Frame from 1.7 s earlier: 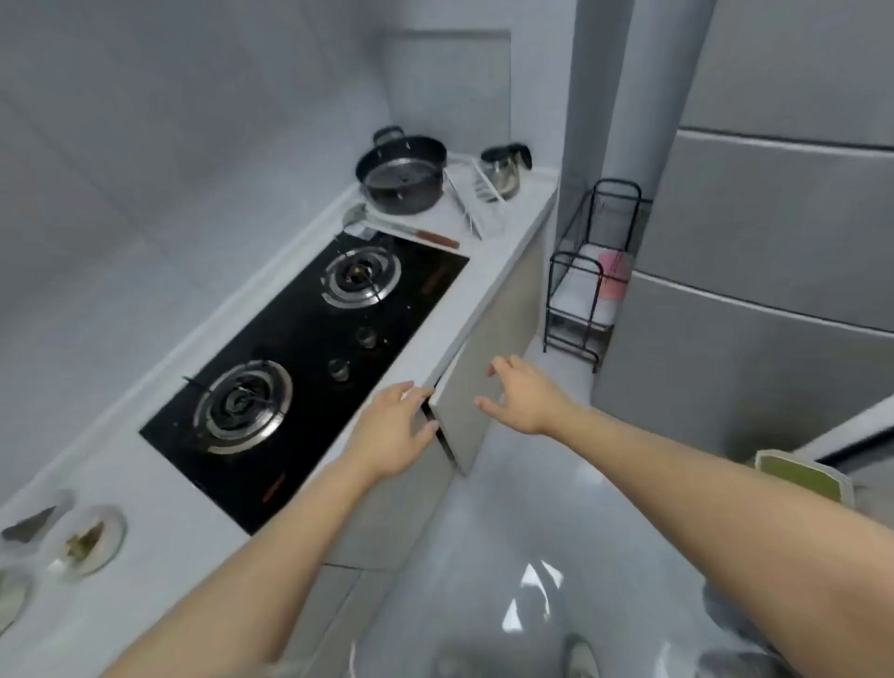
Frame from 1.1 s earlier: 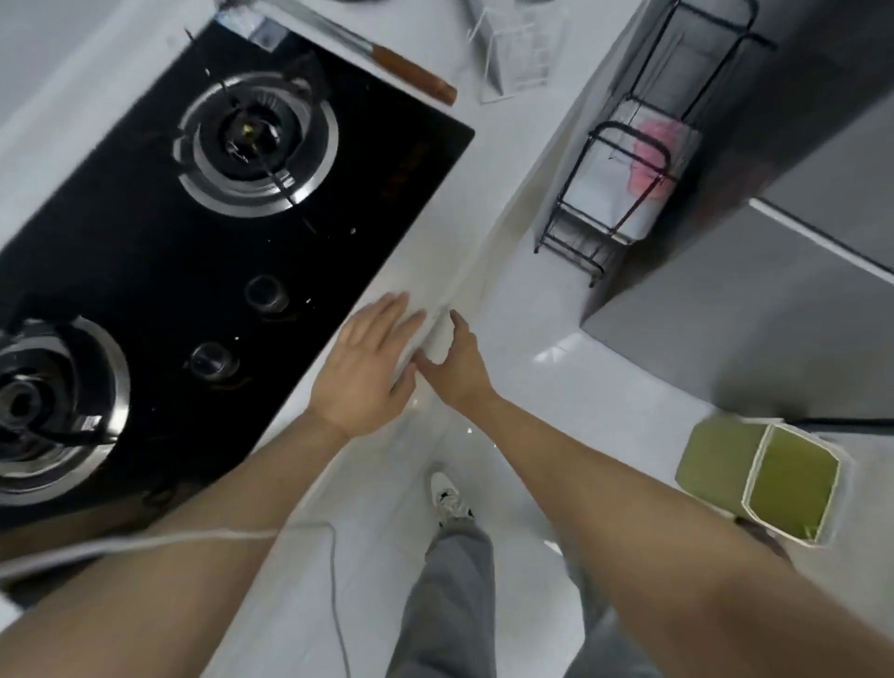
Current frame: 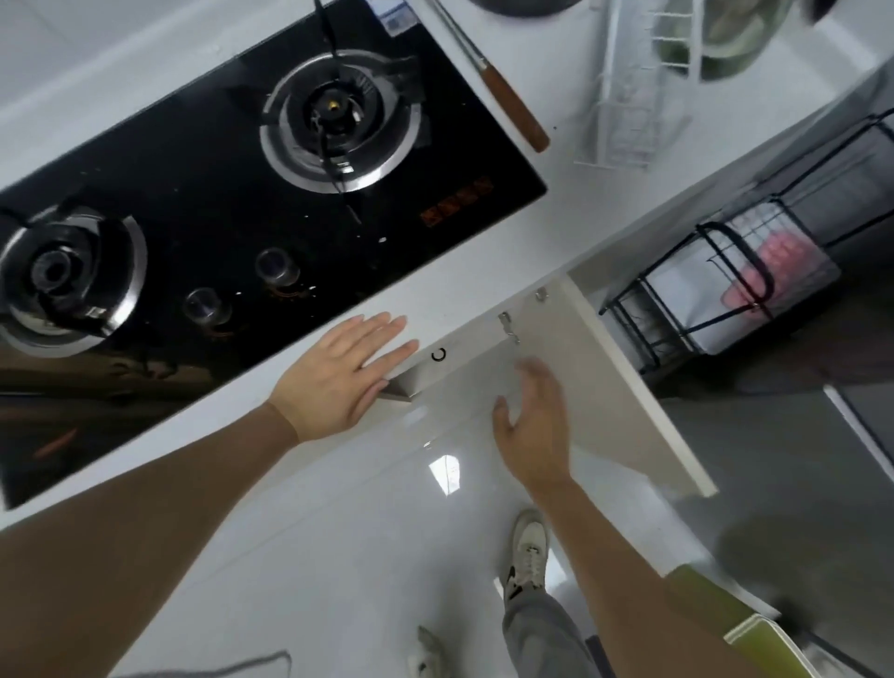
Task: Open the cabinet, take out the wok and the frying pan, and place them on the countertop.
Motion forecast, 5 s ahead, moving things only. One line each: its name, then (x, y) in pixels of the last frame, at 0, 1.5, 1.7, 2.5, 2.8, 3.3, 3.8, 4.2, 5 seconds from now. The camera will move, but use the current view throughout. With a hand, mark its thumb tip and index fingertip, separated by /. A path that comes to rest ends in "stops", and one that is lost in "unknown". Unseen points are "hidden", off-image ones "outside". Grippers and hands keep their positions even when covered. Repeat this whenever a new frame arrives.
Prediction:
black wok with wooden handle: hidden (429, 361) (429, 361) (446, 365) (439, 380) (444, 358) (450, 372) (457, 372) outside
large glass lid with wooden knob: hidden hidden hidden hidden hidden (441, 353) (448, 365) (456, 366) outside
left hand: (384, 374)/(409, 336) (382, 389)/(375, 352) (390, 377)/(401, 331) (388, 374)/(398, 328) (385, 376)/(398, 331) (387, 381)/(408, 343) (504, 418)/(504, 433) (510, 410)/(502, 427) outside
right hand: (502, 398)/(524, 365) (360, 477)/(380, 498) (455, 369)/(456, 393) (465, 386)/(459, 395) (444, 400)/(451, 409) (451, 416)/(468, 427) (479, 470)/(481, 476) (500, 485)/(503, 489) outside

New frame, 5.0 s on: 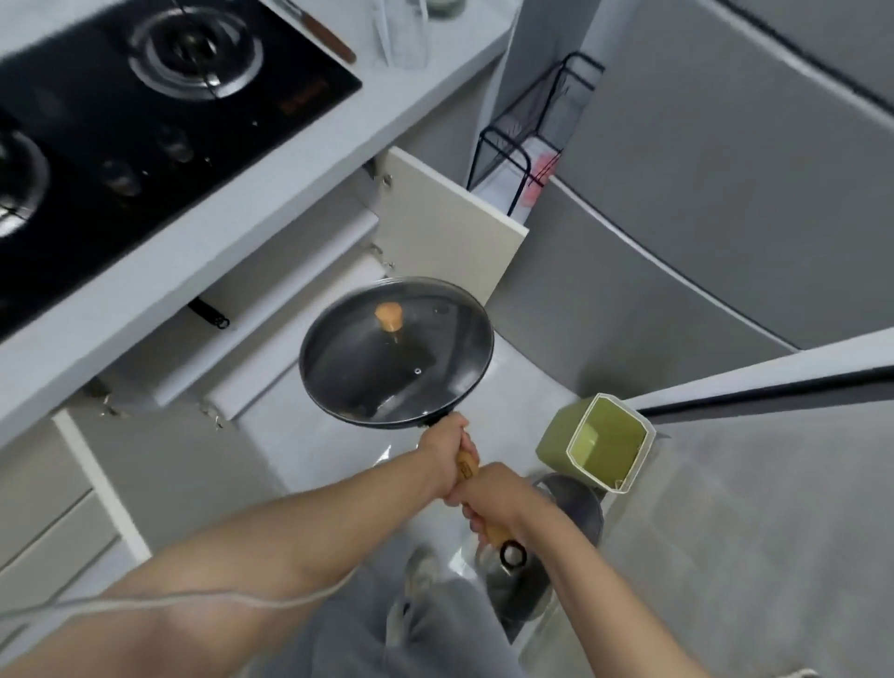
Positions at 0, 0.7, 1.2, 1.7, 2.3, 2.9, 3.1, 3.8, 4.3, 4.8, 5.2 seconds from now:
black wok with wooden handle: (397, 358) outside hidden outside outside outside outside stops
large glass lid with wooden knob: (395, 347) outside outside outside outside outside outside stops
small black frying pan: (208, 313) (208, 313) (208, 313) (208, 313) (208, 313) (208, 313) (208, 313) (208, 313) (219, 325) (230, 337) (237, 348)
left hand: (472, 430)/(460, 436) outside unknown
right hand: (455, 505)/(460, 503) outside unknown

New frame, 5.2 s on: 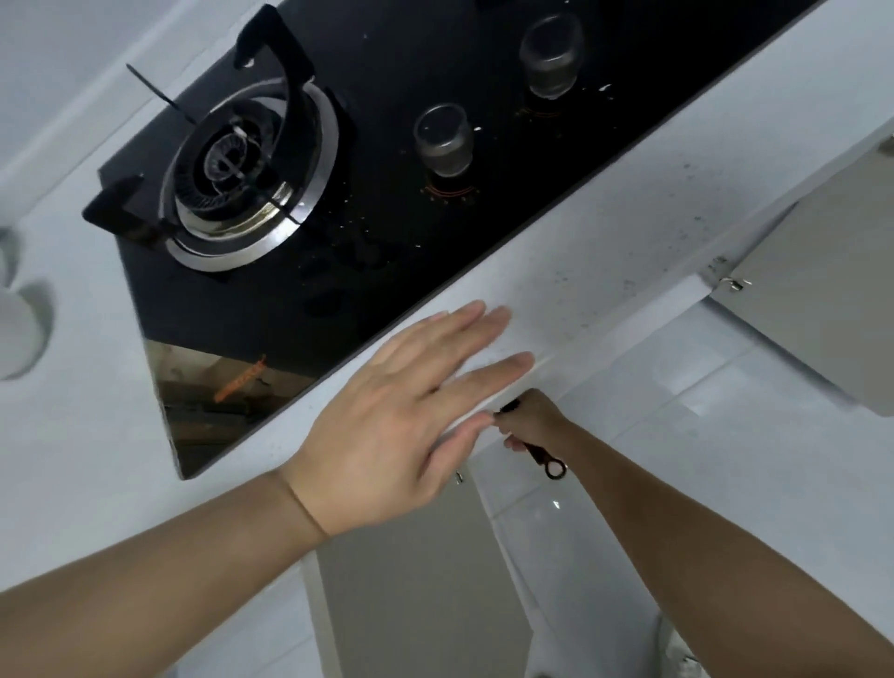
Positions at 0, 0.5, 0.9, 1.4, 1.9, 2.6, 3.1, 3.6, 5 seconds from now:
beige cabinet door: (419, 587) (419, 587) (419, 587) (419, 587) (419, 587) (419, 587) (419, 587) (441, 669) (526, 436)
small black frying pan: (520, 417) (519, 393) (579, 467) hidden hidden outside outside outside outside
small glass lid with dark knob: hidden (515, 384) (572, 445) hidden outside outside outside stops
right hand: (484, 414)/(497, 415) (521, 493)/(540, 500) (624, 677)/outside unknown

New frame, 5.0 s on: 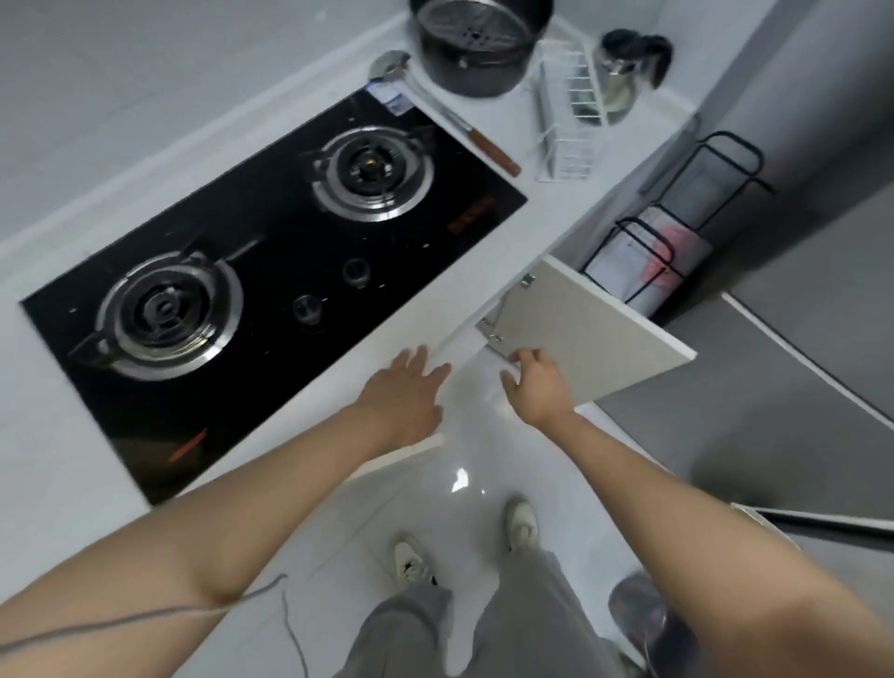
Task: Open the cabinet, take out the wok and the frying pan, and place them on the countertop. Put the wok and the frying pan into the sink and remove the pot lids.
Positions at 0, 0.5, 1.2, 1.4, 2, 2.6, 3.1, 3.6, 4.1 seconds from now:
beige cabinet door: (587, 328) (571, 326) (504, 328) (504, 321) (549, 385) hidden hidden hidden hidden
left hand: (441, 405)/(446, 358) (476, 322)/(498, 272) (474, 312)/(497, 274) (480, 312)/(497, 273) (116, 569)/(141, 529) outside outside outside outside
right hand: (506, 375)/(515, 362) (613, 306)/(621, 286) (484, 346)/(481, 348) (499, 364)/(478, 340) (114, 569)/(166, 583) outside outside outside outside

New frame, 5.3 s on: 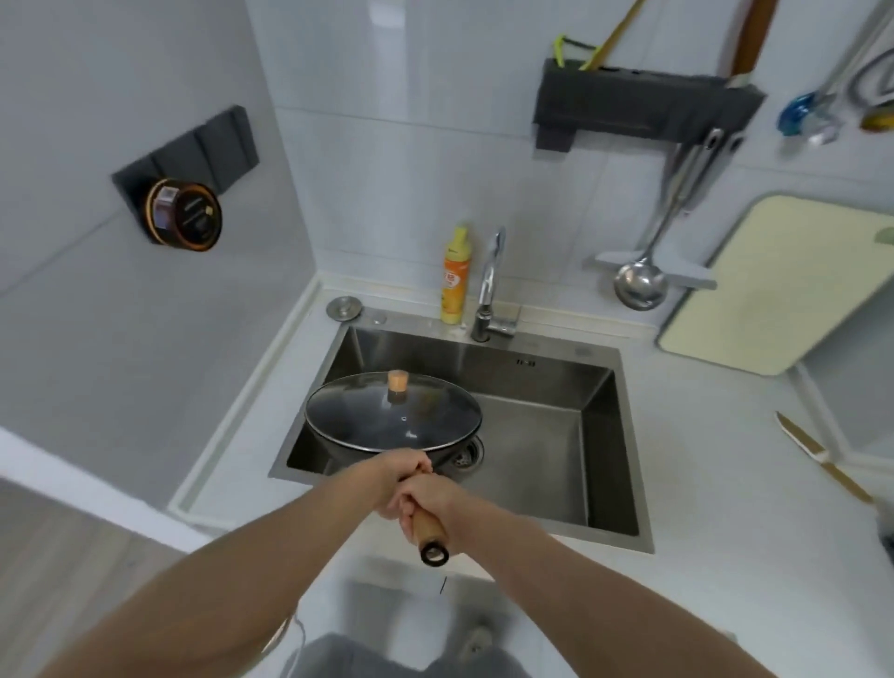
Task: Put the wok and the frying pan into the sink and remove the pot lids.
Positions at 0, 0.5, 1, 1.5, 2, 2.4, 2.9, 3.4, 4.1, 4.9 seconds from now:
black wok with wooden handle: (394, 425) (395, 439) (386, 442) (391, 436) (396, 428) stops
large glass lid with wooden knob: (395, 408) (400, 425) (392, 426) (398, 424) stops
small black frying pan: outside outside outside outside outside outside outside hidden outside (585, 462)
small glass lid with dark knob: outside outside outside outside outside outside outside hidden outside (523, 430)
left hand: (428, 483)/(424, 487) (410, 478)/(400, 493) (344, 491)/(344, 496) (347, 491)/(345, 494) outside unknown
right hand: (395, 507)/(402, 499) (362, 502)/(365, 496) (326, 492)/(320, 492) (323, 504)/(316, 524) outside unknown

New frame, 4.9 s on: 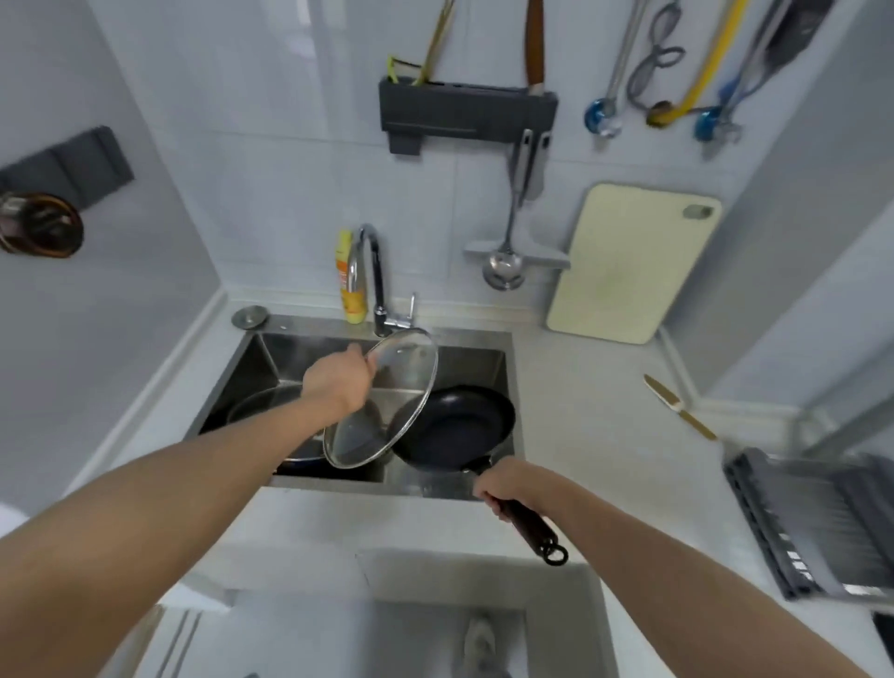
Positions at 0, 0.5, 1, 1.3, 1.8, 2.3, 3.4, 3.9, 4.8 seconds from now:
large glass lid with wooden knob: (272, 408) (272, 408) (272, 408) (272, 408) (272, 408) (272, 408) (272, 408) (305, 420) (333, 380)
small glass lid with dark knob: (381, 398) (369, 394) (390, 403) (407, 398) (539, 374) (580, 363) (575, 373) stops
left hand: (373, 349)/(353, 364) (351, 353)/(342, 371) (375, 358)/(362, 379) (397, 353)/(384, 376) (557, 354)/(535, 331) (599, 383)/(602, 368) (425, 361)/(424, 353) (227, 428)/(232, 427) (248, 362)/(257, 358)
right hand: (485, 497)/(491, 503) (473, 449)/(481, 450) (473, 464)/(470, 464) (461, 438)/(467, 452) (580, 367)/(580, 366) (613, 372)/(611, 372) (476, 339)/(480, 343) (297, 403)/(313, 386) (336, 356)/(344, 349)

